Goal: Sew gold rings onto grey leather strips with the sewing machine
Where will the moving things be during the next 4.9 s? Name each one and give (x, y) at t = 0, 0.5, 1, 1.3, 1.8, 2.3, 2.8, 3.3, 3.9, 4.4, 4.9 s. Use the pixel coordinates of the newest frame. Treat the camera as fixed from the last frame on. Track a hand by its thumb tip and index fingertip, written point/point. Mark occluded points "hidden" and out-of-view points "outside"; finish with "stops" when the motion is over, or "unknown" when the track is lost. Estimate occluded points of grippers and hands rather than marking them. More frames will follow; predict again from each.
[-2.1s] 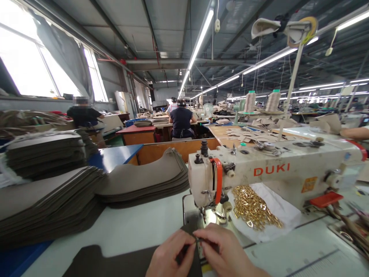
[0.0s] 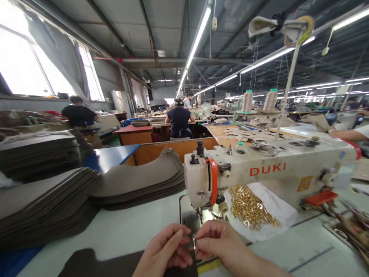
dark grey leather panel: (130, 265) (130, 265) (130, 265) (130, 265) (130, 265) (127, 270) (137, 276) outside outside outside outside
gold ring: (194, 243) (189, 258) (189, 253) (193, 249) (192, 246) (190, 249) (190, 245) hidden hidden hidden hidden
small grey leather strip: (190, 240) (190, 259) (191, 253) (193, 251) (193, 247) (195, 247) (195, 242) (197, 239) (198, 240) (199, 241) hidden
left hand: (189, 236)/(189, 238) (189, 265)/(187, 259) (187, 261)/(183, 257) (191, 258)/(184, 254) (190, 250)/(187, 255) (186, 244)/(188, 241) (187, 253)/(192, 247) (193, 242)/(198, 253) (192, 243)/(196, 251) (195, 242)/(198, 250) (195, 241)/(199, 251)
right hand: (192, 246)/(195, 243) (191, 266)/(195, 252) (198, 259)/(197, 256) (198, 254)/(198, 254) (197, 253)/(195, 246) (204, 252)/(201, 259) (198, 244)/(200, 250) (199, 242)/(200, 248) (207, 249)/(207, 254) (206, 248)/(207, 254) outside/(215, 276)

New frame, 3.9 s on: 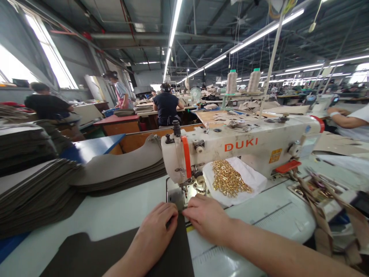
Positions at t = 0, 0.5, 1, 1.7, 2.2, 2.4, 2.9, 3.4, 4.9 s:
dark grey leather panel: (124, 251) (128, 249) (128, 245) (130, 238) (130, 237) (131, 235) (129, 238) (125, 242) (137, 221)
left hand: (174, 215)/(178, 220) (176, 213)/(179, 219) (176, 213)/(180, 220) (178, 213)/(182, 220) (178, 213)/(183, 218) (178, 212)/(183, 216) (178, 213)/(183, 218) (177, 213)/(182, 219) (183, 199)/(187, 205)
right hand: (188, 218)/(189, 222) (188, 217)/(189, 222) (198, 239)/(194, 236) (181, 244)/(184, 241) (182, 246)/(184, 241) (181, 245)/(185, 241) (182, 243)/(182, 233) (184, 233)/(180, 226) (192, 218)/(189, 213)

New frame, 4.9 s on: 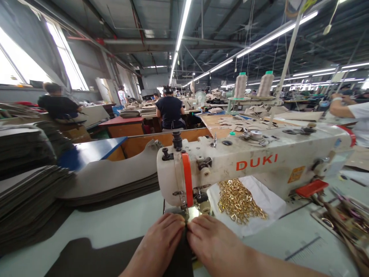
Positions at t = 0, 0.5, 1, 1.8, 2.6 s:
dark grey leather panel: (124, 257) (132, 242) (128, 246) (128, 248) (130, 239)
left hand: (183, 226)/(188, 233) (186, 215)/(187, 220) (184, 215)/(188, 219) (177, 233)/(186, 222) (177, 227)/(186, 218)
right hand: (193, 250)/(189, 242) (194, 237)/(189, 233) (194, 239)/(189, 234) (190, 252)/(188, 249) (190, 247)/(191, 245)

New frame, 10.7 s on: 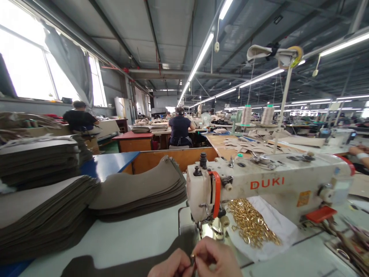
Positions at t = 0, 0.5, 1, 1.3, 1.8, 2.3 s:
gold ring: (193, 259) (191, 262) (189, 265) (188, 271) (189, 266) (192, 260)
small grey leather strip: hidden hidden (188, 275) (190, 272) (192, 264) (189, 262)

